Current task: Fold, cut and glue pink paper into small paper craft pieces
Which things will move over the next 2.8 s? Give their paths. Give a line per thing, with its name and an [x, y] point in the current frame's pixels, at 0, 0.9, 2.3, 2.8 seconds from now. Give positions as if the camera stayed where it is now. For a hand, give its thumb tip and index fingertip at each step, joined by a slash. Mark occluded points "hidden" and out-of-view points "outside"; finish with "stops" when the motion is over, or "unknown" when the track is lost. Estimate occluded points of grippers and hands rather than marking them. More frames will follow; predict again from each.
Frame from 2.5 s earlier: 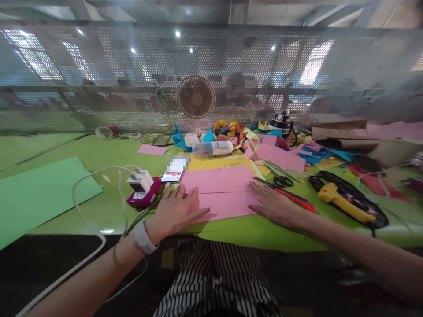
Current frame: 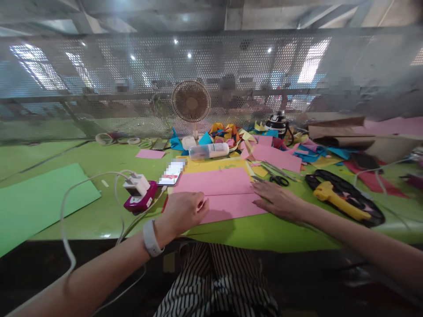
left hand: [209, 201]/[201, 205] [230, 218]/[226, 191] [214, 188]/[215, 187] [215, 187]/[217, 187]
right hand: [256, 203]/[250, 188] [250, 195]/[265, 196] [238, 189]/[240, 183] [235, 192]/[240, 190]

